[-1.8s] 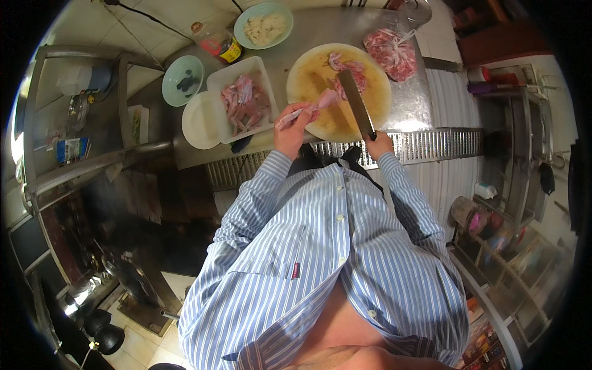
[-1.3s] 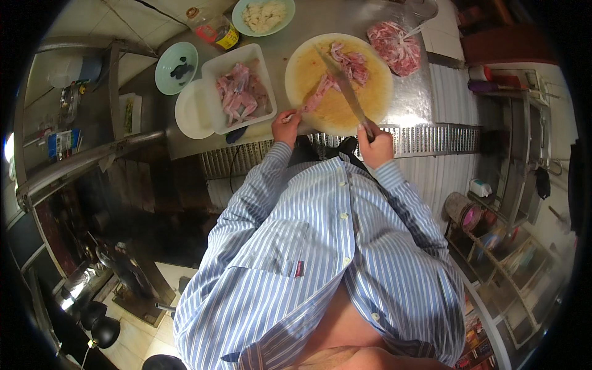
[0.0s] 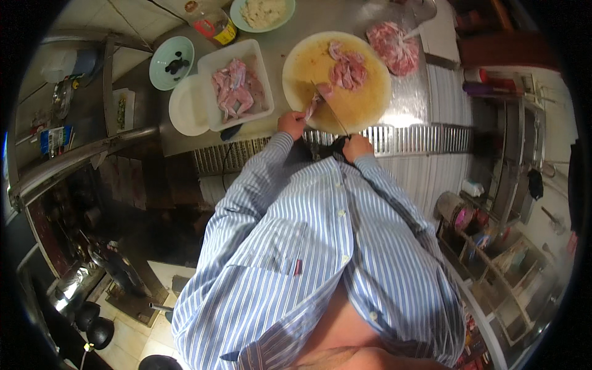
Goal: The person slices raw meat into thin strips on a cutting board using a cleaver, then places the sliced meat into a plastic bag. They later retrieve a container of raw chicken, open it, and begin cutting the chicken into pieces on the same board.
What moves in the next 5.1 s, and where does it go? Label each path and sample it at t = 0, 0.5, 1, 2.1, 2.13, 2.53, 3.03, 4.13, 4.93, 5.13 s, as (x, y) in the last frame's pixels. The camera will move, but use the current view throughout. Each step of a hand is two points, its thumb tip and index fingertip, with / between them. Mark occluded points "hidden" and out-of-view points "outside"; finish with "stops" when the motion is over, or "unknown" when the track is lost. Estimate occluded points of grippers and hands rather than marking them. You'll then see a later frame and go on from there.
steel cleaver: (330, 108) (348, 87) (330, 110) (329, 106) (333, 105) (360, 105) (360, 105) (371, 105) (339, 111) (359, 99)
small raw meat leg: hidden hidden hidden hidden hidden (244, 83) (324, 87) hidden hidden hidden
skinned pink carcass: (237, 87) (237, 87) (237, 87) (237, 87) (237, 87) (237, 87) (237, 87) (230, 78) (211, 53) (303, 62)
left hand: (305, 120)/(304, 115) (306, 107)/(303, 104) (306, 113)/(303, 112) (251, 89)/(247, 75) (253, 91)/(251, 76) (243, 80)/(242, 70) (315, 100)/(307, 97) (264, 77)/(248, 71) (229, 74)/(224, 65) (302, 87)/(296, 76)
right hand: (347, 138)/(351, 139) (357, 128)/(359, 123) (348, 143)/(353, 141) (346, 138)/(352, 136) (348, 136)/(354, 134) (366, 139)/(371, 140) (365, 140)/(370, 141) (372, 141)/(376, 145) (352, 142)/(357, 143) (366, 130)/(370, 131)

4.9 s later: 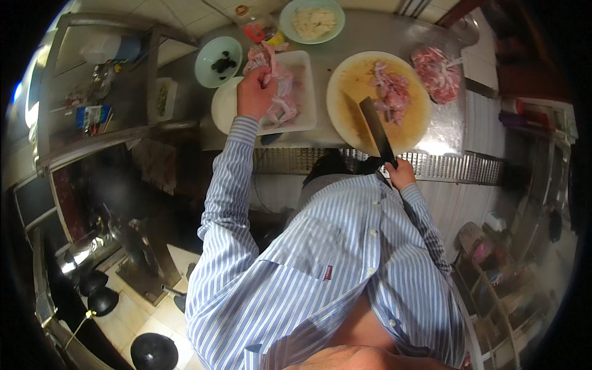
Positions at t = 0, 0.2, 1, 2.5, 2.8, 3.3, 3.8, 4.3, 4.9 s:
steel cleaver: (377, 131) (398, 122) (388, 129) (367, 111) (375, 134) (381, 101) (390, 126) (387, 123) (376, 126)
skinned pink carcass: (262, 63) (350, 85) (362, 114) (359, 116) (362, 112) (360, 110) (354, 111) (344, 113) (344, 113)
left hand: (276, 83)/(272, 73) (345, 105)/(341, 93) (353, 123)/(350, 109) (350, 135)/(347, 125) (356, 130)/(355, 123) (355, 125)/(353, 114) (370, 136)/(367, 131) (344, 152)/(341, 146) (348, 160)/(346, 157)
right hand: (387, 164)/(391, 165) (401, 154)/(405, 155) (396, 162)/(400, 162) (377, 146)/(381, 145) (382, 166)/(388, 168) (386, 138)/(389, 138) (412, 155)/(414, 153) (408, 153)/(408, 148) (399, 159)/(400, 152)

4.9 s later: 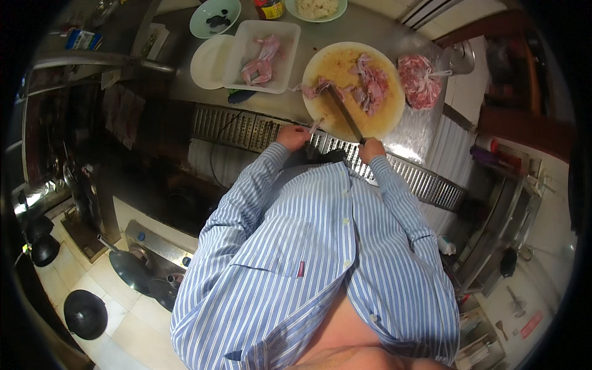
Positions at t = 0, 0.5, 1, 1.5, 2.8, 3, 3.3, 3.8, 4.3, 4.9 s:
steel cleaver: (345, 113) (364, 115) (352, 129) (353, 128) (337, 118) (340, 114) (368, 111) (344, 122) (358, 95) (362, 110)
skinned pink carcass: (316, 89) (316, 89) (316, 89) (320, 90) (308, 123) (313, 120) (328, 100) (319, 109) (333, 97) (333, 112)
left hand: (309, 137)/(308, 135) (320, 117)/(321, 112) (316, 124)/(314, 121) (307, 99)/(310, 93) (301, 123)/(301, 120) (311, 124)/(312, 118) (318, 108)/(319, 100) (309, 112)/(308, 109) (326, 116)/(317, 110) (334, 123)/(327, 120)
right hand: (361, 149)/(363, 144) (372, 150)/(374, 150) (364, 163)/(367, 165) (362, 161)/(365, 162) (358, 151)/(357, 145) (357, 145)/(360, 143) (371, 145)/(374, 147) (355, 158)/(358, 159) (364, 139)/(365, 135) (362, 143)/(365, 142)

